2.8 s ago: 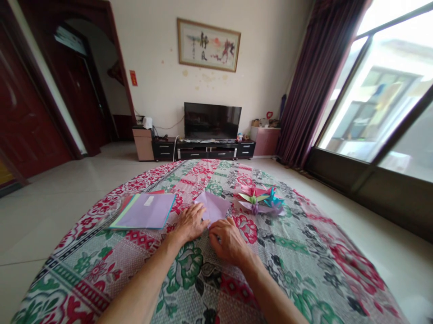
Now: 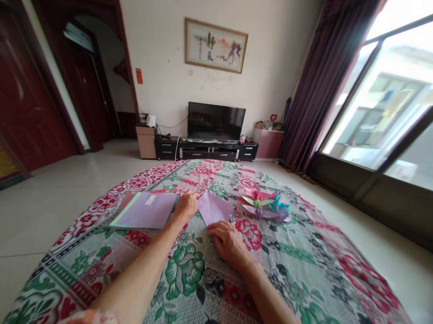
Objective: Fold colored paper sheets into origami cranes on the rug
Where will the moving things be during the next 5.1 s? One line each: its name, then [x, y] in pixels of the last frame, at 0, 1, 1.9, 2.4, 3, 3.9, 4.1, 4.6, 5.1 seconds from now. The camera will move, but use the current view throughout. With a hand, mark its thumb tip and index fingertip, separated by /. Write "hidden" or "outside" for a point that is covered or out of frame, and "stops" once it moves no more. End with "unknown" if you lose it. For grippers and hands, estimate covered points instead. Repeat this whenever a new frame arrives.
left hand: [195, 199]/[200, 197] [204, 216]/[208, 214] [199, 221]/[206, 221] [208, 222]/[212, 222] [209, 220]/[213, 213] [210, 222]/[211, 222] stops
right hand: [216, 237]/[206, 236] [231, 235]/[216, 221] [223, 223]/[217, 216] [222, 220]/[219, 206] [225, 215]/[223, 206] [225, 216]/[222, 209] [225, 216]/[222, 209] [225, 216]/[221, 208] [223, 215]/[217, 212]

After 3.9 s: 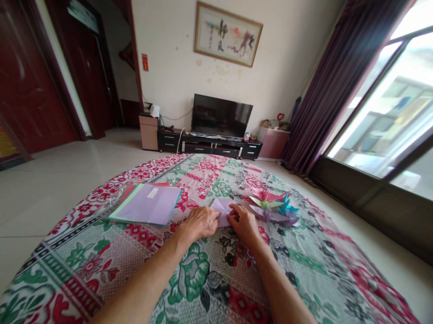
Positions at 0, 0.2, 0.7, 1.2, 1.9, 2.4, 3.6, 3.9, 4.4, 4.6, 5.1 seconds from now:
left hand: [215, 221]/[216, 221] [215, 220]/[216, 221] [215, 219]/[217, 220] [215, 220]/[217, 220] [209, 223]/[212, 218] [207, 223]/[213, 216] [191, 231]/[190, 236] [188, 232]/[188, 236] [195, 223]/[194, 227] [203, 224]/[198, 226] [199, 227]/[200, 227]
right hand: [232, 216]/[228, 208] [231, 216]/[228, 208] [231, 216]/[227, 208] [229, 215]/[222, 211] [223, 214]/[222, 217] [218, 213]/[221, 215] [212, 214]/[220, 213] [208, 217]/[220, 213] stops

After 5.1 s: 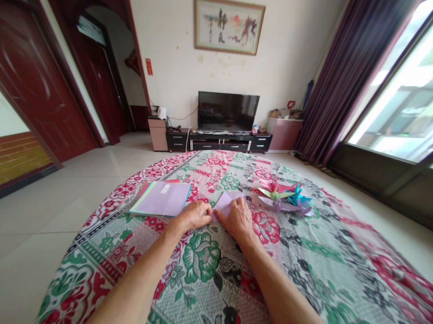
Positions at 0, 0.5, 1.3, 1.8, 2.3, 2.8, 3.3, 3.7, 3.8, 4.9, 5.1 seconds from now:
purple folded origami paper: [225, 203] [226, 203] [226, 203] [225, 204] [228, 203] [230, 205] [231, 205] [230, 205] [229, 205] [229, 210] [230, 212]
left hand: [210, 218]/[210, 219] [207, 221]/[218, 224] [215, 218]/[216, 200] [210, 221]/[212, 204] [217, 218]/[223, 206] [215, 219]/[222, 211] [216, 219]/[222, 212] [217, 214]/[221, 204] [217, 214]/[221, 203] [220, 210]/[219, 207] [220, 209]/[218, 213]
right hand: [218, 209]/[229, 205] [218, 210]/[230, 205] [218, 209]/[230, 205] [219, 209]/[229, 205] [220, 212]/[230, 207] [237, 211]/[237, 206] [251, 209]/[242, 206] [241, 210]/[241, 197] [241, 212]/[239, 198] [244, 207]/[236, 206] [246, 203]/[236, 209]

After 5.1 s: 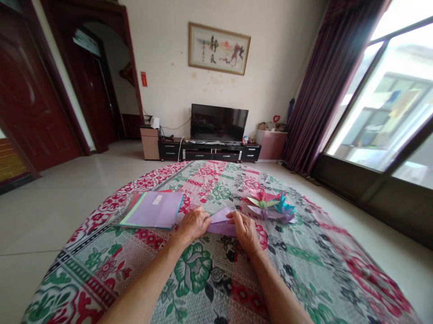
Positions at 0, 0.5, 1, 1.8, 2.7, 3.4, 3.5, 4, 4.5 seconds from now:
purple folded origami paper: [221, 221] [219, 223] [219, 220] [215, 220] [210, 209] [209, 208] [209, 208] [213, 209] [215, 214]
left hand: [211, 219]/[209, 223] [214, 222]/[214, 213] [216, 223]/[212, 219] [203, 218]/[208, 203] [197, 212]/[198, 206] [196, 206]/[193, 194] [192, 203]/[196, 199] [197, 220]/[206, 220] [192, 222]/[206, 214]
right hand: [236, 212]/[227, 219] [229, 223]/[222, 216] [231, 227]/[222, 218] [230, 227]/[221, 216] [226, 223]/[218, 221] [223, 224]/[217, 224] [225, 223]/[220, 224] [228, 227]/[223, 221] [225, 230]/[218, 228]

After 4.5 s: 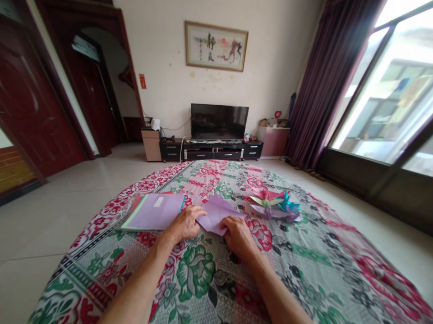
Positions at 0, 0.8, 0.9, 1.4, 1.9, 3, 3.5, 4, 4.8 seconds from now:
left hand: [194, 224]/[208, 215] [199, 214]/[204, 207] [200, 217]/[204, 206] [199, 217]/[207, 209] [199, 218]/[209, 208] [196, 218]/[205, 220] [197, 211]/[204, 210] [202, 218]/[210, 219] [201, 218]/[212, 217]
right hand: [228, 231]/[220, 229] [226, 237]/[217, 231] [222, 238]/[217, 230] [225, 218]/[220, 209] [226, 214]/[219, 206] [226, 209]/[222, 209] [226, 209]/[222, 206] [225, 206]/[221, 204] [231, 229]/[225, 228]

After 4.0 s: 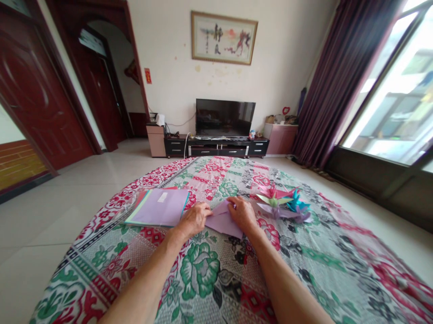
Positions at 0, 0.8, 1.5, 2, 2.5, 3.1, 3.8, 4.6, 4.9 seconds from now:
purple folded origami paper: [223, 219] [224, 214] [223, 212] [226, 212] [229, 211] stops
left hand: [207, 215]/[215, 216] [205, 215]/[217, 214] [204, 214]/[215, 214] [218, 216]/[216, 215] [218, 220]/[226, 214] [218, 220]/[227, 212] [227, 214]/[230, 214] stops
right hand: [231, 204]/[227, 201] [236, 228]/[230, 226] [234, 214]/[235, 220] [233, 216]/[232, 218] [234, 216]/[237, 209] [238, 214]/[238, 216] [241, 214]/[239, 218] [239, 215]/[236, 217] [239, 216]/[235, 217]

